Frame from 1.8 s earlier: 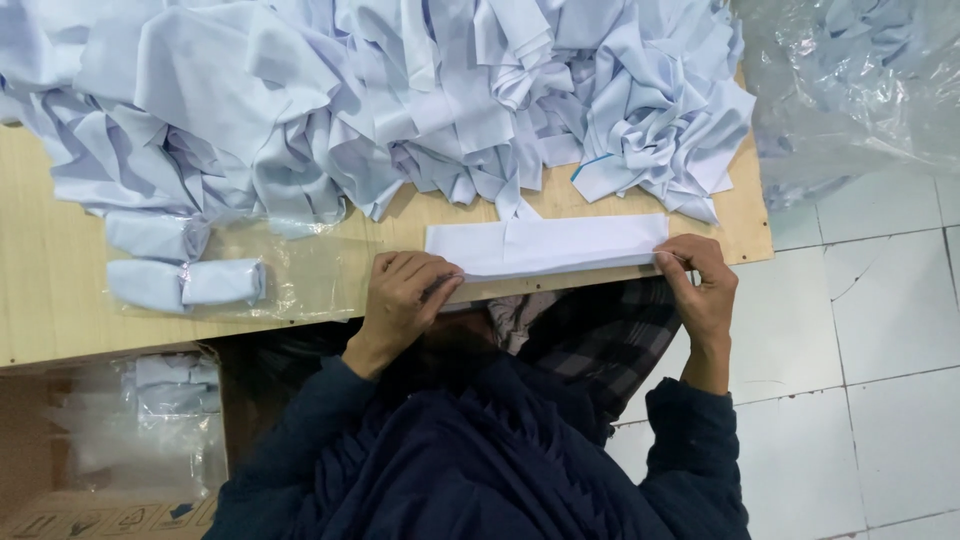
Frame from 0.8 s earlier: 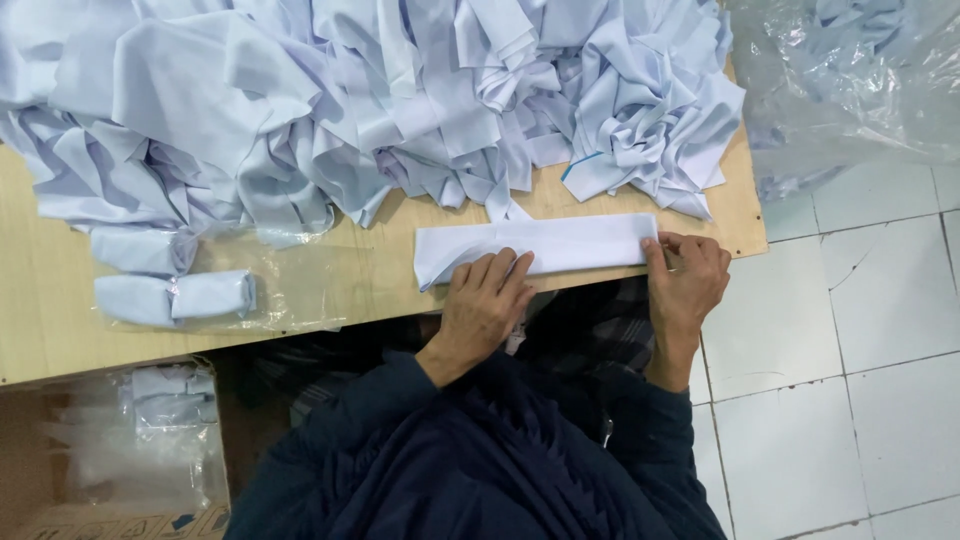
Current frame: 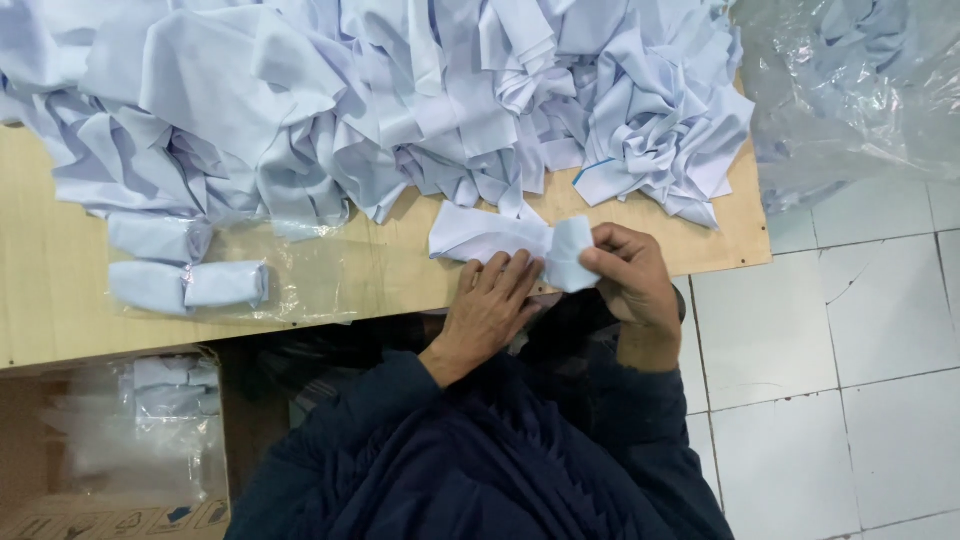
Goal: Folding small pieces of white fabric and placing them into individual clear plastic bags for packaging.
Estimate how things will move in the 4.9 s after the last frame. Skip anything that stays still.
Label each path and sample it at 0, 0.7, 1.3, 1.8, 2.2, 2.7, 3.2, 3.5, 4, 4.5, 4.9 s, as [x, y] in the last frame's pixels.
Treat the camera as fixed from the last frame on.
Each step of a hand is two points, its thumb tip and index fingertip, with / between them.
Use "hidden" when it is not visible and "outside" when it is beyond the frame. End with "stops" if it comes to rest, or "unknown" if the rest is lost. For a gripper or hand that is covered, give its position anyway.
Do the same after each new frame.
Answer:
small white fabric piece: [518, 243] [465, 226] [494, 231] [459, 250] [457, 258] [449, 259] [457, 268] [451, 256] [446, 251] [446, 253] [444, 267]
left hand: [541, 302]/[540, 259] [524, 301]/[534, 271] [490, 270]/[488, 241] [472, 279]/[446, 266] [462, 296]/[446, 279] [444, 294]/[444, 290] [446, 294]/[445, 289] [451, 302]/[444, 289] [448, 290]/[444, 259] [441, 284]/[442, 266] [459, 304]/[434, 256]
right hand: [586, 251]/[586, 249] [473, 212]/[465, 216] [525, 207]/[517, 191] [509, 305]/[497, 289] [485, 306]/[474, 301] [459, 293]/[456, 283] [490, 302]/[470, 297] [483, 286]/[470, 280] [462, 265]/[457, 258] [464, 291]/[448, 264] [456, 274]/[444, 255]

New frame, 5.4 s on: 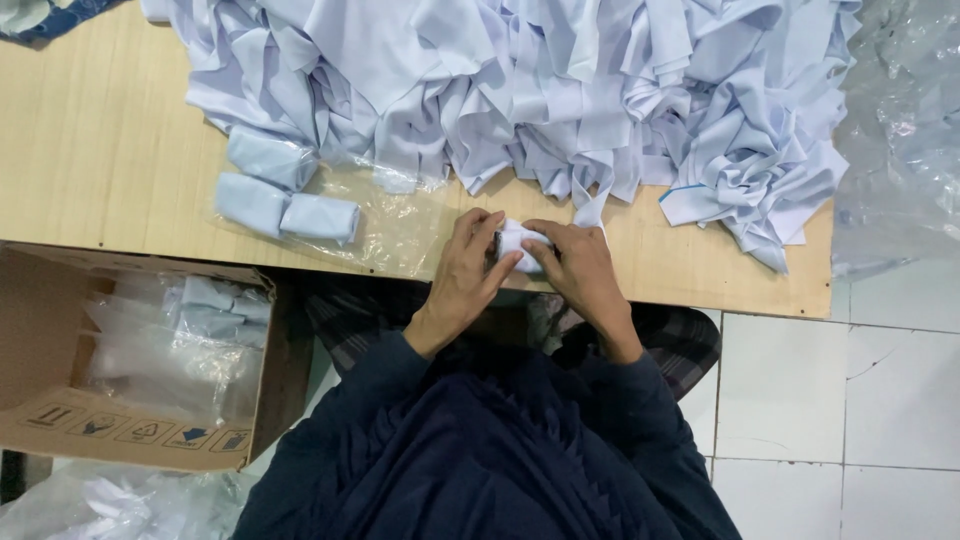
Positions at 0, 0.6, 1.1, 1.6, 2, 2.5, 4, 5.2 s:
small white fabric piece: [521, 246] [528, 266] [529, 260] [530, 270] [511, 268] [474, 239] [411, 225] [374, 194]
clear plastic bag with fabric rolls: [331, 206] [331, 206] [331, 206] [331, 206] [331, 206] [331, 206] [379, 218] [377, 209]
left hand: [521, 256]/[504, 217] [525, 268]/[516, 243] [527, 271]/[507, 215] [527, 274]/[507, 218] [509, 266]/[485, 225] [452, 247]/[410, 223] [426, 234]/[393, 186] [437, 237]/[415, 190]
right hand: [527, 244]/[525, 226] [535, 257]/[531, 249] [540, 255]/[539, 243] [543, 265]/[536, 253] [528, 265]/[521, 251] [496, 233]/[495, 224] [439, 229]/[426, 213] [436, 234]/[430, 198]

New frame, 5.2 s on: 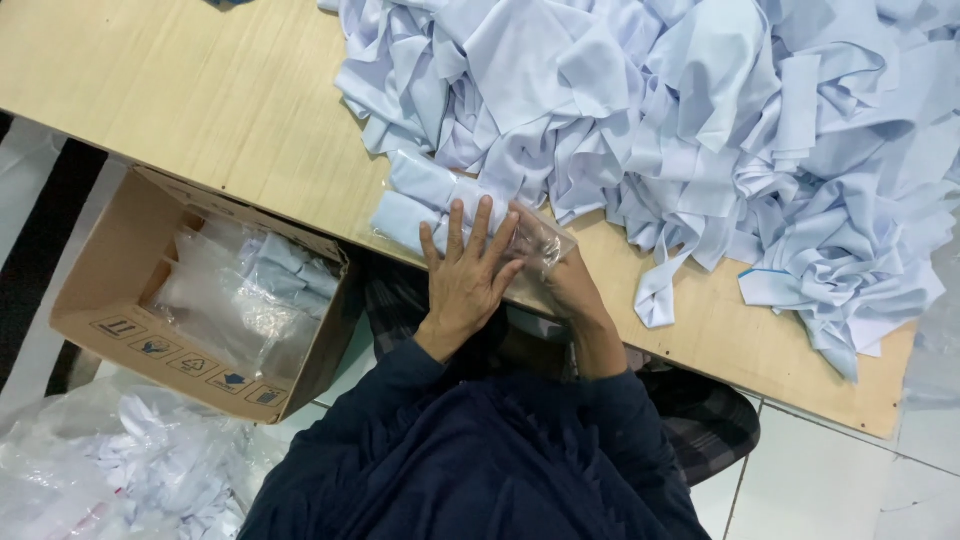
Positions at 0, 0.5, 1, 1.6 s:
clear plastic bag with fabric rolls: [473, 222] [475, 223] [474, 226] [472, 245]
left hand: [524, 262]/[518, 215] [525, 265]/[519, 220] [517, 288]/[522, 270] [505, 315]/[503, 310]
right hand: [525, 260]/[527, 225] [567, 265]/[568, 225] [569, 214]/[550, 203] [537, 304]/[535, 274]

